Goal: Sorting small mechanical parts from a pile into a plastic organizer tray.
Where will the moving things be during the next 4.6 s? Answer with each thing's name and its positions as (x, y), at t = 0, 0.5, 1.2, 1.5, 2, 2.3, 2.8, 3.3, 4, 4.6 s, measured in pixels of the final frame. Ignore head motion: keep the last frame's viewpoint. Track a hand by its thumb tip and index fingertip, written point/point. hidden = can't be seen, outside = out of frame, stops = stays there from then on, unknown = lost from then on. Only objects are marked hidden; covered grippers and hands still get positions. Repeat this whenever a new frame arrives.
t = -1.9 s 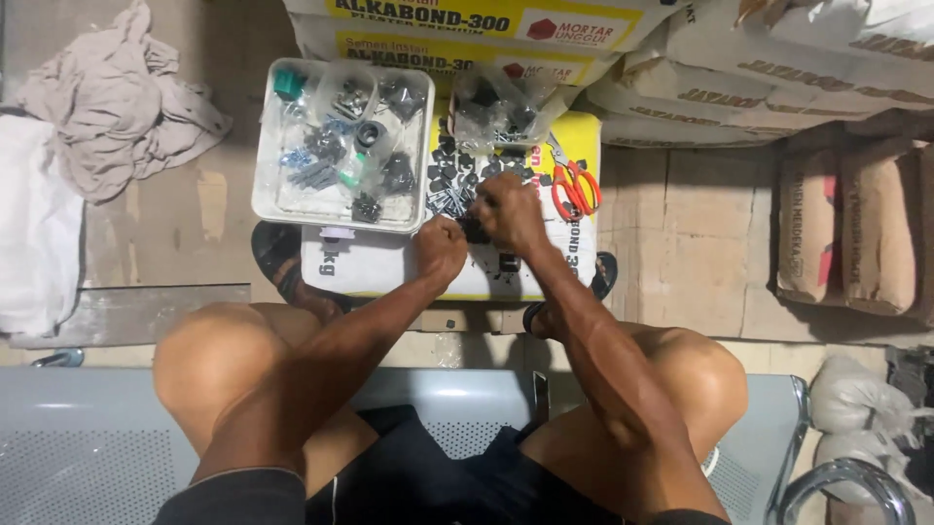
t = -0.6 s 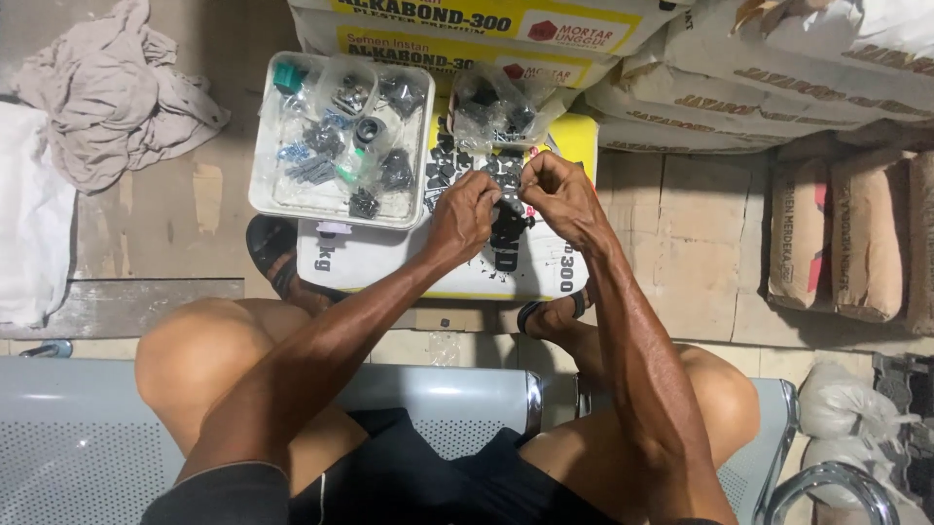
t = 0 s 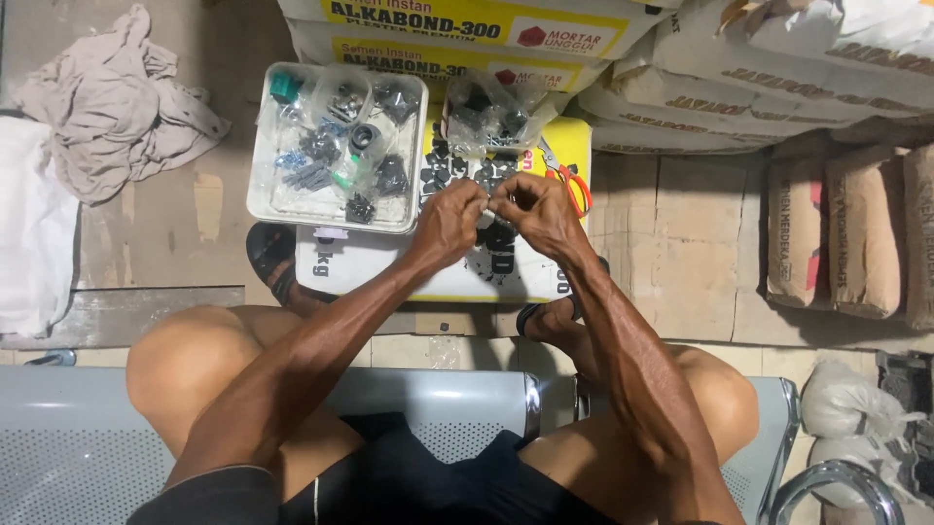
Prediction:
small black plastic clip: hidden hidden hidden hidden hidden (483, 234) (496, 186) (500, 190) hidden hidden
left hand: (476, 204)/(483, 211) (486, 183)/(488, 186) (467, 254)/(470, 246) (451, 235)/(457, 240) (481, 254)/(485, 257) (493, 228)/(490, 231) (491, 184)/(490, 185) (494, 184)/(495, 185) (494, 230)/(491, 231) (470, 255)/(467, 263)
right hand: (499, 206)/(496, 199) (501, 203)/(503, 192) (461, 218)/(460, 221) (492, 200)/(488, 199) (518, 230)/(522, 222) (517, 209)/(523, 203) (511, 188)/(506, 182) (499, 200)/(504, 189) (528, 228)/(526, 219) (453, 223)/(448, 217)

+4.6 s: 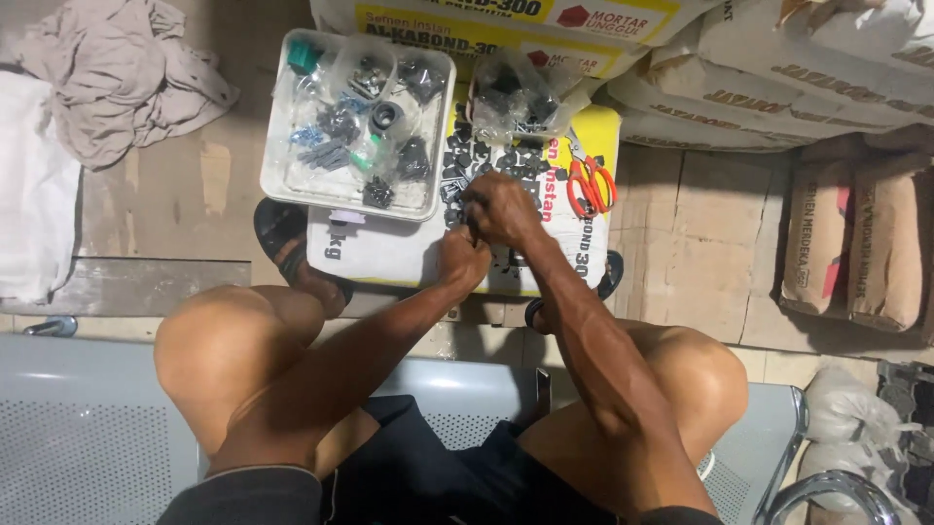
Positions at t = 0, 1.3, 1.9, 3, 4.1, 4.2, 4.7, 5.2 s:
left hand: (488, 244)/(484, 252) (492, 232)/(493, 230) (492, 221)/(490, 214) (520, 144)/(520, 136) (539, 156)/(547, 151) (522, 166)/(538, 162) (482, 234)/(481, 236) (487, 225)/(487, 225)
right hand: (473, 210)/(469, 203) (525, 184)/(534, 184) (544, 184)/(540, 173) (553, 183)/(551, 165) (546, 158)/(550, 146) (537, 165)/(540, 162) (495, 209)/(496, 200) (521, 187)/(515, 179)

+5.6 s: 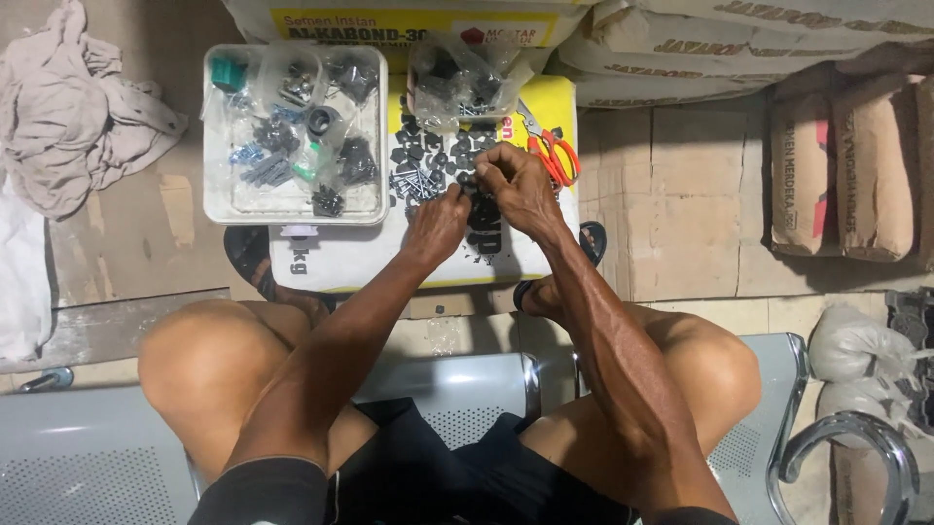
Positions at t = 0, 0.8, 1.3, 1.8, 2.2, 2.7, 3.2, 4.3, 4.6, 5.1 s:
small black plastic clip: hidden (459, 158) (466, 158) (469, 154) (466, 152) (482, 144) hidden hidden hidden hidden
left hand: (461, 208)/(459, 214) (445, 146)/(449, 143) (453, 144)/(454, 137) (455, 145)/(452, 135) (456, 142)/(450, 134) (470, 151)/(476, 144) (456, 154)/(460, 139) (465, 178)/(468, 179) (466, 244)/(465, 241) (474, 188)/(465, 170)
right hand: (482, 166)/(476, 165) (476, 172)/(470, 157) (480, 166)/(474, 151) (480, 161)/(474, 146) (476, 161)/(469, 146) (487, 151)/(479, 142) (502, 179)/(496, 171) (500, 171)/(494, 158) (495, 162)/(490, 152) (507, 153)/(499, 146)

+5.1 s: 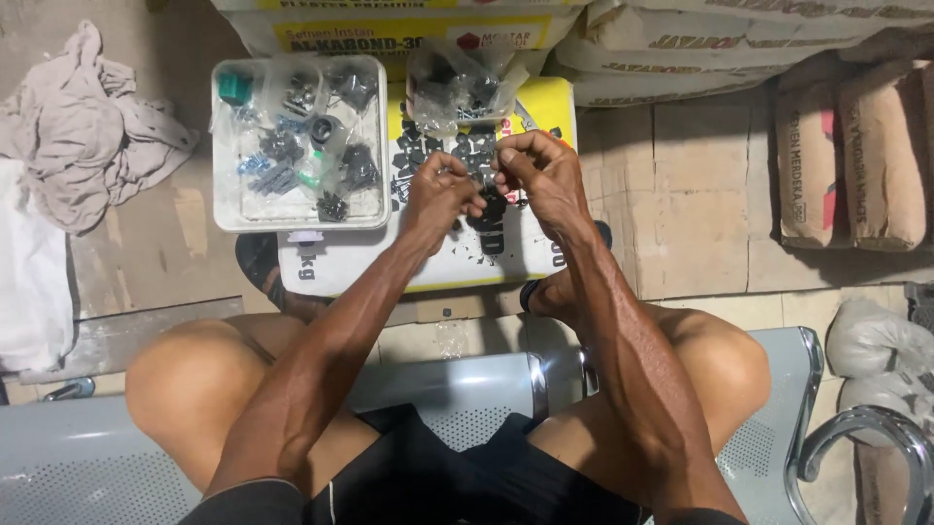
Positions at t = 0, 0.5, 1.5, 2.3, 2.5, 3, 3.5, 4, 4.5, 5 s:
small black plastic clip: (471, 175) (474, 146) (495, 150) hidden hidden hidden hidden hidden hidden hidden
small black plastic clip: hidden hidden hidden hidden hidden hidden (473, 166) (464, 160) (461, 161) (486, 147)
left hand: (474, 190)/(465, 172) (466, 146)/(468, 140) (488, 151)/(495, 145) (449, 204)/(451, 193) (447, 207)/(447, 202) (457, 204)/(457, 202) (472, 175)/(472, 166) (443, 151)/(446, 143) (443, 153)/(443, 145) (476, 150)/(486, 142)
right hand: (505, 153)/(496, 147) (499, 146)/(496, 126) (495, 149)/(499, 146) (472, 213)/(468, 214) (462, 213)/(465, 212) (483, 179)/(478, 185) (479, 168)/(475, 166) (485, 152)/(476, 147) (469, 166)/(463, 158) (485, 149)/(487, 137)

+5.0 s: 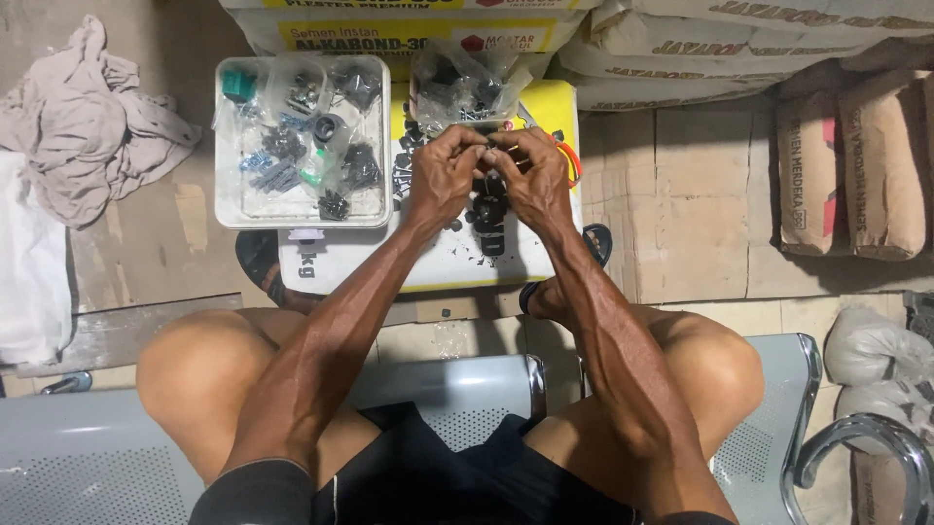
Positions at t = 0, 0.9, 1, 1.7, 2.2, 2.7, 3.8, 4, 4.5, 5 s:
left hand: (479, 150)/(489, 142) (449, 252)/(441, 256) (446, 251)/(438, 253) (456, 226)/(457, 224) (455, 164)/(460, 159) (450, 161)/(456, 158) (452, 145)/(452, 146) (455, 146)/(454, 146) (457, 164)/(462, 164) (459, 168)/(465, 170)
right hand: (487, 150)/(490, 138) (442, 210)/(439, 198) (442, 205)/(438, 200) (470, 189)/(464, 183) (489, 180)/(481, 165) (478, 183)/(470, 170) (478, 175)/(472, 163) (477, 174)/(471, 165) (469, 188)/(463, 187) (474, 182)/(466, 178)

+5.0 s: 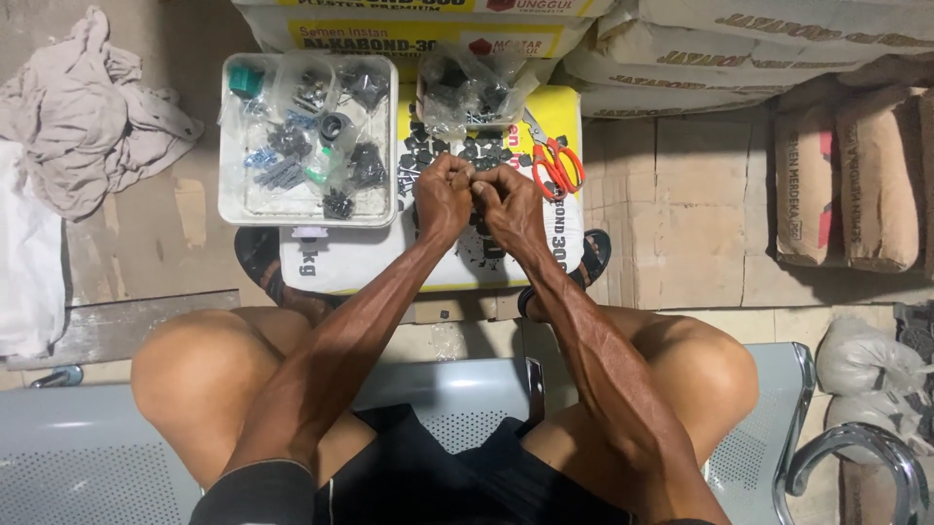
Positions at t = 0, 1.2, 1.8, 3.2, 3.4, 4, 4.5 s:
left hand: (464, 170)/(470, 172) (450, 223)/(451, 228) (434, 232)/(440, 227) (478, 166)/(486, 159) (486, 173)/(497, 166) (452, 224)/(451, 228) (439, 216)/(444, 214)
right hand: (480, 184)/(472, 180) (483, 192)/(481, 193) (446, 201)/(441, 196) (489, 168)/(494, 139) (497, 170)/(502, 166) (503, 199)/(508, 195) (467, 197)/(468, 199)

